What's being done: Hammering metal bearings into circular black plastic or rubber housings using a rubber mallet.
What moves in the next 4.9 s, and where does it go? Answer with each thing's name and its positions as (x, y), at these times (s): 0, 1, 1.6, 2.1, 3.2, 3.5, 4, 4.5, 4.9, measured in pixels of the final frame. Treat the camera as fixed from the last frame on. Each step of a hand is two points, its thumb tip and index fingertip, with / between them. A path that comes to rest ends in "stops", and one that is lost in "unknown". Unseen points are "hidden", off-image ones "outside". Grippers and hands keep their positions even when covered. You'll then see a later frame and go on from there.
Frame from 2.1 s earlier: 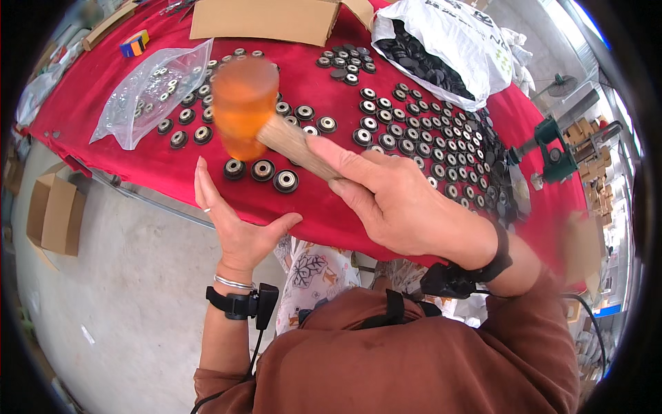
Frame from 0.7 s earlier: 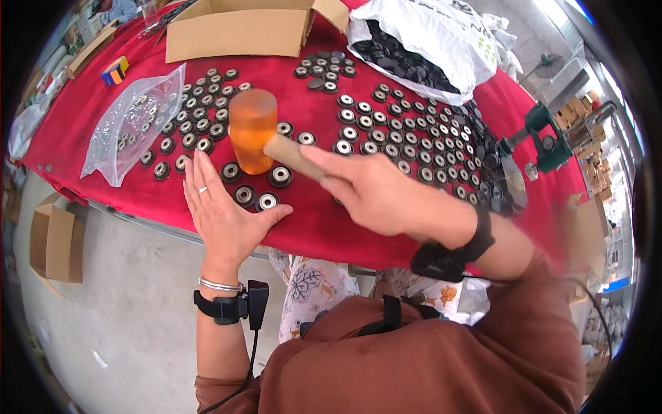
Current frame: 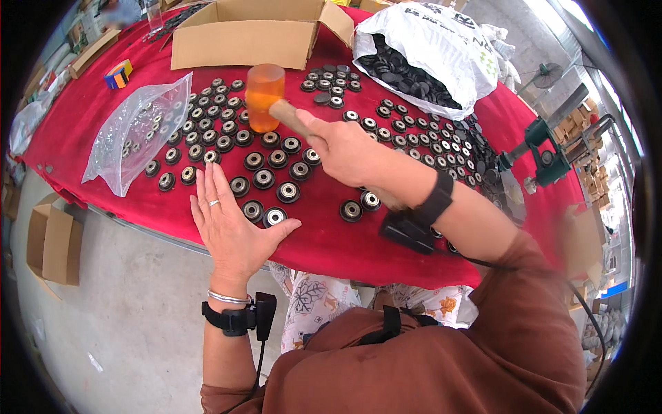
orange mallet with wooden handle: (281, 110) (300, 79) (392, 140) (382, 152) (382, 132) (286, 86) (307, 72) (404, 95) (353, 137)
bunch of black housings with bearings: (273, 177) (273, 177) (309, 163) (290, 165) (302, 162) (317, 164) (312, 159) stops
left hand: (288, 220)/(216, 162) (291, 236)/(228, 163) (324, 175)/(301, 128) (281, 130)/(247, 104) (310, 157)/(283, 125) (326, 180)/(298, 138) (269, 164)/(243, 133) (269, 178)/(254, 143) (269, 189)/(247, 160)
right hand: (314, 132)/(303, 105) (331, 116)/(319, 88) (419, 192)/(412, 158) (412, 208)/(402, 170) (414, 190)/(403, 156) (327, 135)/(315, 92) (334, 113)/(330, 80) (428, 158)/(421, 122) (384, 181)/(379, 145)

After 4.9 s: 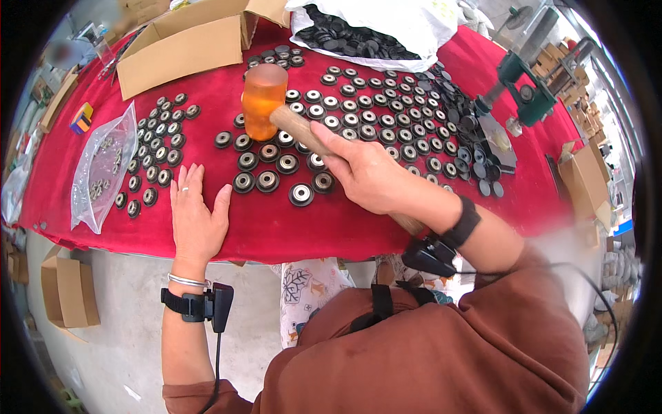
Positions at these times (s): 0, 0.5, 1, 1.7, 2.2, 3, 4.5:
orange mallet with wooden handle: (284, 118) (291, 112) (301, 106) (332, 108) (370, 115) (341, 131) (437, 124)
left hand: (225, 191)/(199, 168) (226, 191)/(197, 165) (230, 193)/(197, 166) (238, 201)/(196, 159) (241, 203)/(196, 157) unknown
right hand: (329, 155)/(316, 118) (345, 154)/(328, 122) (357, 144)/(336, 113) (386, 153)/(364, 117) (419, 174)/(402, 133) (400, 188)/(382, 152) (444, 170)/(434, 151)

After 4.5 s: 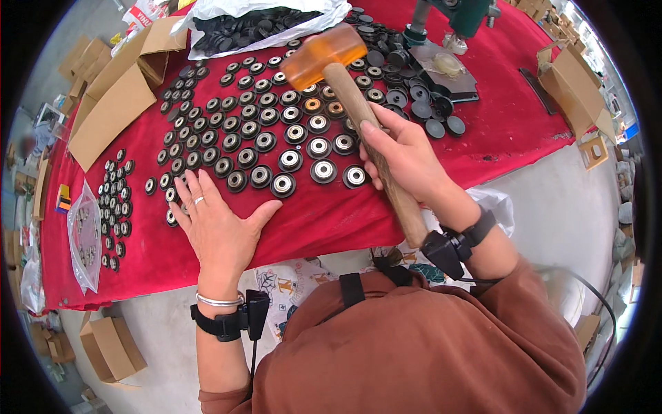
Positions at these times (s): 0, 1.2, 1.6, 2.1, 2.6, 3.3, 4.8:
orange mallet with wooden handle: (337, 78) (235, 120) (302, 86) (305, 88) (298, 81) (287, 70) (183, 85)
plain black plastic disc: (173, 115) (173, 115) (173, 115) (173, 115) (171, 115) (177, 75) (177, 75)
left hand: (267, 203)/(197, 173) (270, 199)/(197, 174) (212, 214)/(153, 177) (193, 175)/(157, 135) (179, 121)/(173, 111) (153, 132)/(156, 128) (156, 140)/(159, 134)
right hand: (361, 129)/(352, 108) (297, 146)/(268, 115) (350, 129)/(340, 101) (355, 125)/(340, 105) unknown

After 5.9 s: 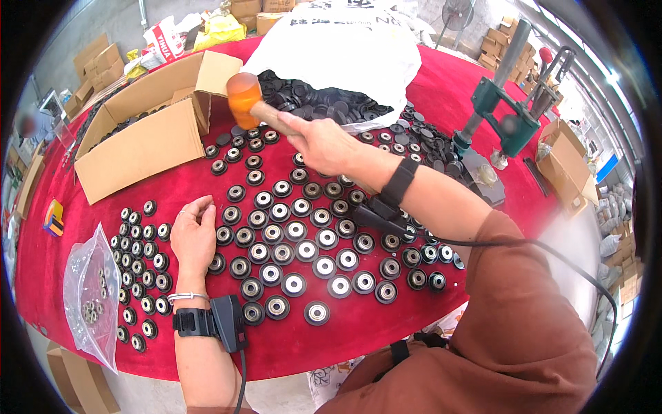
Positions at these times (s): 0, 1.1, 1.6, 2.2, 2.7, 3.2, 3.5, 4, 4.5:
orange mallet with wooden handle: (262, 111) (290, 101) (297, 131) (317, 129) (277, 136) (266, 120) (247, 138) (237, 124) (215, 114)
right hand: (292, 140)/(283, 115) (330, 148)/(318, 117) (327, 155)/(318, 130) (350, 161)/(338, 131) (307, 153)/(295, 126) (287, 135)/(277, 117) (275, 153)/(262, 128) (262, 138)/(250, 121) (242, 133)/(228, 112)

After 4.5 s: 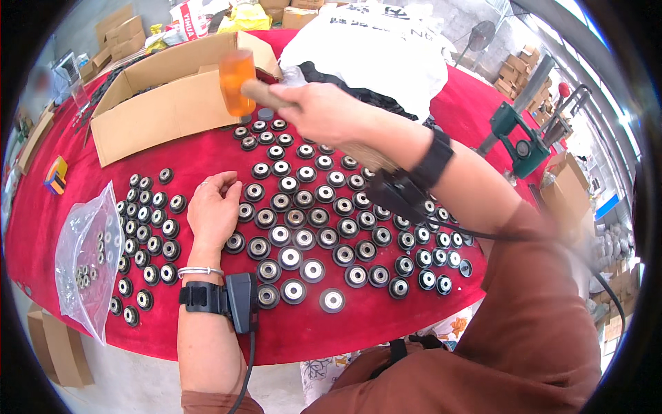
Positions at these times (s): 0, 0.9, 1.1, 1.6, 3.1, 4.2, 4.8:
orange mallet with wooden handle: (257, 91) (441, 118) (431, 127) (400, 150) (386, 160) (380, 170) (394, 165)
black housing with metal bearing: (254, 191) (254, 191) (251, 190) (224, 174) hidden hidden hidden
left hand: (236, 184)/(232, 176) (250, 192)/(234, 176) (250, 199)/(235, 181) (229, 184)/(214, 167) unknown
right hand: (281, 114)/(268, 91) (472, 182)/(455, 153) (462, 189)/(442, 159) (430, 218)/(413, 178) (413, 215)/(401, 182) (410, 225)/(396, 187) (421, 226)/(402, 188)

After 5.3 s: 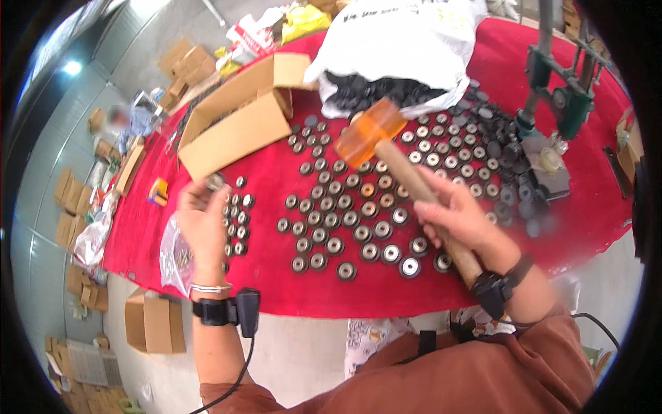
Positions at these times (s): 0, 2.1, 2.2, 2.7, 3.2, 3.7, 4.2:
orange mallet with wooden handle: (385, 150) (388, 131) (385, 127) (309, 176) (250, 185) (208, 166) (203, 171)
right hand: (415, 209)/(410, 170) (426, 182)/(408, 148) (427, 186)/(411, 146) (370, 232)/(357, 183) (290, 216)/(281, 183) (235, 183)/(228, 164) (231, 171)/(220, 162)

